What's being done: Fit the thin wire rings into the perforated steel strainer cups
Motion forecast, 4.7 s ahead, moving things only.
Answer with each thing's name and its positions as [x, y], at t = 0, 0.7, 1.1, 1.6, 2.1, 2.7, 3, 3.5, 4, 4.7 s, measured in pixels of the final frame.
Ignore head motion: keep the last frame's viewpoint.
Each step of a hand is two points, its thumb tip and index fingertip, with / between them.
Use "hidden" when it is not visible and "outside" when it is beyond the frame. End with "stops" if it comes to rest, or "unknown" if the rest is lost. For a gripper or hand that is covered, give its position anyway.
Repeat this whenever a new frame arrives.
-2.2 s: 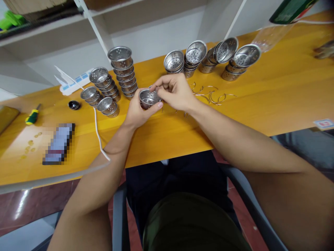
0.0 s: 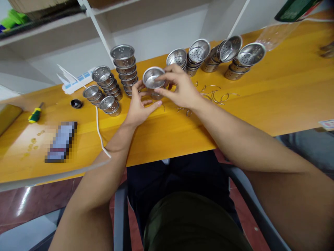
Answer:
perforated steel strainer cup: [153, 78] [159, 74] [159, 78] [159, 85] stops
perforated steel strainer cup: [156, 94] [154, 96] [153, 88] [145, 92] [148, 90] [147, 94] [142, 92] [147, 95] [148, 96] [150, 96]
thin wire ring: [163, 107] [163, 107] [163, 107] [163, 104] [163, 100] [162, 76] [158, 81] [157, 81] [157, 84] [155, 89]
left hand: [161, 103]/[145, 80] [156, 109]/[158, 97] [161, 102]/[151, 96] [159, 107]/[139, 74] [159, 105]/[142, 78] [160, 104]/[145, 82] [159, 101]/[141, 79] [160, 103]/[145, 84] unknown
right hand: [150, 94]/[153, 82] [157, 87]/[161, 81] unknown

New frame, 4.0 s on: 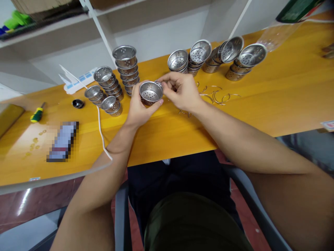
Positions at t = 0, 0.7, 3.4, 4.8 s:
perforated steel strainer cup: [150, 96] [152, 96] [149, 91] [159, 80]
right hand: [154, 86]/[154, 86] [152, 92]/[152, 91] [150, 104]/[149, 95] [155, 87]/[156, 81]

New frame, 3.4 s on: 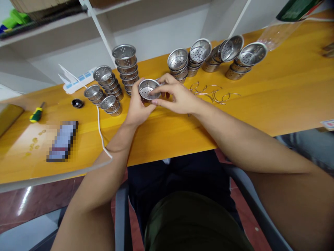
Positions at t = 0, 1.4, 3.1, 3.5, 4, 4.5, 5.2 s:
perforated steel strainer cup: [149, 90] [160, 79] hidden [159, 76] stops
perforated steel strainer cup: hidden hidden hidden [149, 103] [149, 101] [140, 93] [145, 91]
perforated steel strainer cup: hidden hidden hidden [152, 96] [156, 87] [157, 105] [157, 105]
perforated steel strainer cup: [124, 53] [124, 53] [147, 67] [157, 87] [165, 79] [166, 91] [170, 94]
short stack of steel strainer cups: [128, 72] [128, 72] [137, 84] [135, 76] stops
right hand: [150, 103]/[149, 95] [155, 86]/[156, 80] [135, 92]/[141, 62] [149, 99]/[146, 85] [159, 100]/[152, 75] [157, 106]/[156, 84] [189, 92]/[185, 89]

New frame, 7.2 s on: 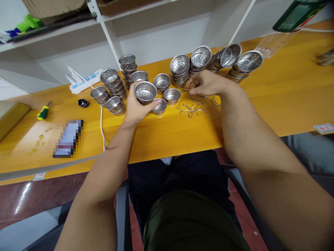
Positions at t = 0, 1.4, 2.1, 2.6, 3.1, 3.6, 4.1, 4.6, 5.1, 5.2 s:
perforated steel strainer cup: [146, 93] [151, 98] [152, 97] [146, 94] [169, 70] [172, 74] [162, 77] stops
perforated steel strainer cup: [159, 107] [159, 107] [159, 107] [159, 107] [159, 107] [158, 106] [157, 104] [155, 100] stops
thin wire ring: [186, 86] [158, 92] [158, 97] hidden hidden hidden hidden hidden hidden hidden
left hand: [159, 105]/[144, 82] [162, 107]/[153, 91] [166, 111]/[154, 89] [161, 103]/[145, 85] [161, 102]/[146, 79] [162, 114]/[156, 95] [159, 114]/[154, 91] [157, 110]/[153, 92] stops
right hand: [191, 92]/[186, 90] [152, 92]/[157, 91] [154, 105]/[161, 97] [152, 106]/[150, 95] [159, 87]/[159, 67] [164, 83]/[167, 65] [155, 91]/[156, 74] [191, 100]/[189, 101] [189, 105]/[190, 106] [192, 100]/[191, 102]

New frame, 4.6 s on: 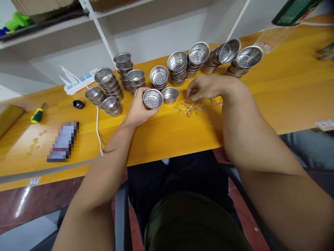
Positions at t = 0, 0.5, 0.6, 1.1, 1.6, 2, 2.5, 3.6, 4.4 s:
perforated steel strainer cup: [152, 100] [153, 99] [153, 99] [151, 99] [151, 92] [153, 98] [155, 100] [147, 95] [143, 93]
thin wire ring: [182, 105] [182, 104] [185, 100] [185, 83] [162, 83] [158, 89] [156, 94] [155, 93] hidden
left hand: [155, 109]/[150, 92] [157, 109]/[151, 91] [158, 109]/[151, 91] [164, 111]/[152, 89] [166, 107]/[153, 79] [164, 108]/[152, 86] [168, 111]/[155, 91] [163, 103]/[150, 85] [155, 100]/[140, 86]
right hand: [189, 99]/[188, 100] [188, 103]/[188, 105] [190, 99]/[189, 100] [186, 83]/[184, 84] [154, 79]/[156, 81] [148, 92]/[159, 89] [148, 91]/[154, 92] [151, 99]/[156, 89] [172, 75]/[174, 76]

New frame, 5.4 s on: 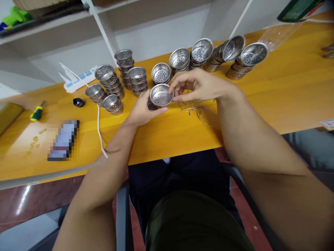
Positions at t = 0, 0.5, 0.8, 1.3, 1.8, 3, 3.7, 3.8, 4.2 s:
perforated steel strainer cup: [161, 96] [155, 87] [153, 87] [148, 89] [147, 90] [151, 92] [155, 94] stops
thin wire ring: hidden hidden hidden hidden [172, 109] [166, 72] [161, 86] stops
left hand: [167, 111]/[159, 90] [159, 101]/[148, 77] [160, 101]/[146, 75] [159, 100]/[143, 74] [159, 100]/[143, 77] [160, 100]/[148, 75] [165, 105]/[154, 80] stops
right hand: [171, 104]/[171, 94] [169, 104]/[173, 101] [181, 106]/[180, 103] [178, 106]/[175, 104] [175, 110]/[170, 105] [157, 70]/[163, 76] [151, 84]/[157, 86] [151, 83]/[158, 85] [151, 86]/[158, 88]

